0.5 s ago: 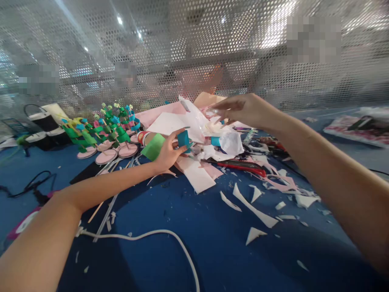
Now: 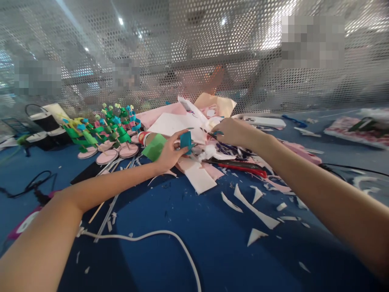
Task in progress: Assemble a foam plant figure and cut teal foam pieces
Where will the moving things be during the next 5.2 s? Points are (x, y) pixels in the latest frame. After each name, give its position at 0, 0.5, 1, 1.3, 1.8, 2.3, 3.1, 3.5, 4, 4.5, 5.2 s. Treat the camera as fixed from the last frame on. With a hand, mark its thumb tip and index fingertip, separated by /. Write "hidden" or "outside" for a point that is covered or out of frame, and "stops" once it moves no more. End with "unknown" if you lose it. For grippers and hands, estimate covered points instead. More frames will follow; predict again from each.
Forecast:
small teal piece: (186, 142) (186, 141) (185, 140) (186, 140) (186, 141) (180, 140) (178, 145) (179, 147) (179, 148) (180, 150) hidden
long teal strip: (216, 131) (215, 119) (215, 117) (213, 117) (210, 120) (203, 133) (199, 149) (193, 150) (185, 140) (194, 143) (197, 138)
crumpled white paper: (210, 138) (226, 143) stops
left hand: (192, 147)/(189, 131) (192, 147)/(189, 129) (190, 147)/(193, 140) (193, 150)/(193, 139) (194, 153)/(193, 138) (192, 149)/(185, 126) (197, 163)/(198, 134) (186, 146)/(193, 141) (187, 141)/(184, 141) (184, 137)/(183, 135) (189, 146)/(194, 143)
right hand: (218, 136)/(212, 134) (221, 112)/(212, 108) (222, 108)/(216, 106) (221, 111)/(217, 111) (219, 114)/(214, 113) (206, 122)/(204, 122) (199, 135)/(195, 142) (193, 135)/(193, 144) (191, 147)/(187, 149) (196, 150)/(191, 145) (195, 126)/(191, 129)

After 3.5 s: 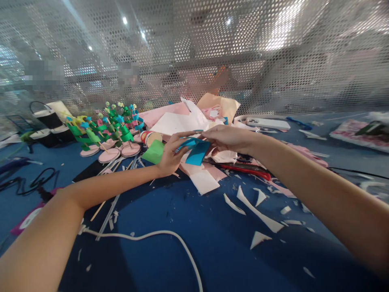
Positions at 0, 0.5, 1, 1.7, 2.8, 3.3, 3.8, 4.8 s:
long teal strip: (197, 151) (189, 141) (198, 144) (201, 139) (193, 137) (189, 140) stops
blue-handled scissors: (247, 149) (247, 149) (247, 149) (247, 149) (247, 149) (247, 149) (244, 146) (248, 114)
left hand: (190, 146)/(197, 142) (191, 141)/(187, 141) (188, 137)/(187, 135) (193, 147)/(197, 143) (193, 142)/(191, 133) (194, 147)/(188, 134) (196, 151)/(191, 134) (195, 152)/(189, 132)
right hand: (197, 135)/(196, 145) (195, 148)/(191, 150) (200, 151)/(194, 146) (199, 126)/(195, 129) (187, 143)/(196, 144) (240, 135)/(247, 136) (237, 154)/(246, 152) (259, 128)/(257, 124)

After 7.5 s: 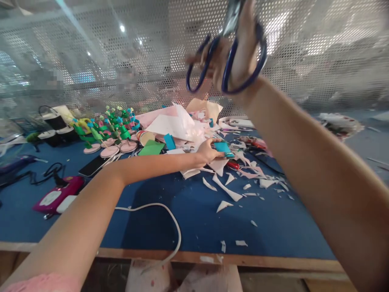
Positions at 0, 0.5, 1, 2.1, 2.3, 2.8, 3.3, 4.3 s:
long teal strip: (222, 148) (185, 127) (184, 114) (175, 105) (178, 106) (178, 109) (178, 111) (182, 111)
blue-handled scissors: hidden (229, 113) hidden hidden (197, 145) (192, 139) (205, 134) (200, 144)
left hand: (228, 154)/(225, 141) (189, 134)/(185, 119) (188, 122)/(180, 105) (177, 114)/(174, 92) (177, 116)/(176, 93) (179, 114)/(170, 97) (179, 117)/(174, 101) (182, 121)/(182, 98)

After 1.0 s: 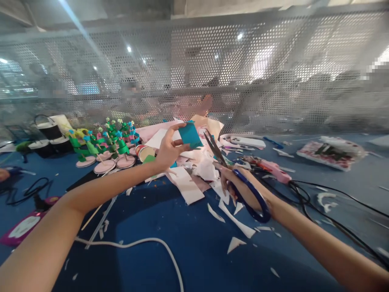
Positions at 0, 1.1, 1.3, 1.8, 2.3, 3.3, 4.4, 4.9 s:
long teal strip: (190, 135) (182, 127) (185, 128) (184, 130) (184, 132) (189, 133) (188, 139) (189, 136)
blue-handled scissors: hidden hidden (206, 173) (201, 165) (215, 160) (208, 170) hidden (208, 172)
left hand: (196, 145)/(186, 126) (184, 137)/(181, 113) (185, 140)/(183, 114) (186, 135)/(176, 117) (186, 138)/(180, 121) (190, 144)/(189, 119) (188, 136)/(187, 126) (188, 143)/(188, 123)

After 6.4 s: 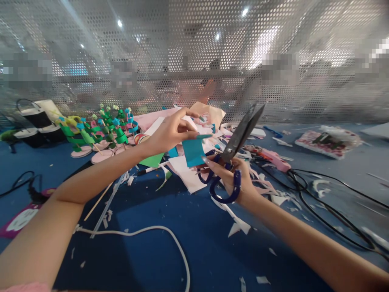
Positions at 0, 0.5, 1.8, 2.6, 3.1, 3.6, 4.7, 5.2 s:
long teal strip: (194, 151) (207, 138) (204, 119) (207, 124) (209, 125) stops
blue-handled scissors: (230, 155) (239, 152) (218, 165) stops
left hand: (203, 137)/(200, 121) (208, 150)/(204, 133) (201, 133)/(203, 107) (203, 138)/(205, 111) (207, 140)/(208, 114) stops
right hand: (205, 160)/(205, 161) (216, 153)/(213, 154) (202, 165)/(204, 173) (201, 164)/(207, 173) (203, 163)/(207, 176) (204, 165)/(207, 175) (203, 165)/(207, 175) (203, 164)/(211, 176)

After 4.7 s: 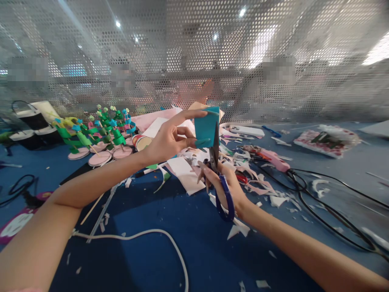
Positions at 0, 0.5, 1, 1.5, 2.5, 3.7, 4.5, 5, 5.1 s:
long teal strip: (207, 127) (207, 127) (208, 128) (208, 128) (205, 129) (205, 128) (202, 129) (200, 133) (200, 135)
left hand: (203, 143)/(207, 114) (204, 144)/(207, 115) (205, 144)/(209, 115) (204, 144)/(209, 115) (204, 135)/(204, 115) (202, 137)/(203, 113) (205, 135)/(194, 141) (199, 141)/(189, 147) (200, 144)/(190, 149)
right hand: (201, 167)/(204, 177) (201, 166)/(208, 178) (200, 166)/(209, 180) (201, 165)/(211, 184) (200, 165)/(209, 182) (200, 165)/(209, 180) stops

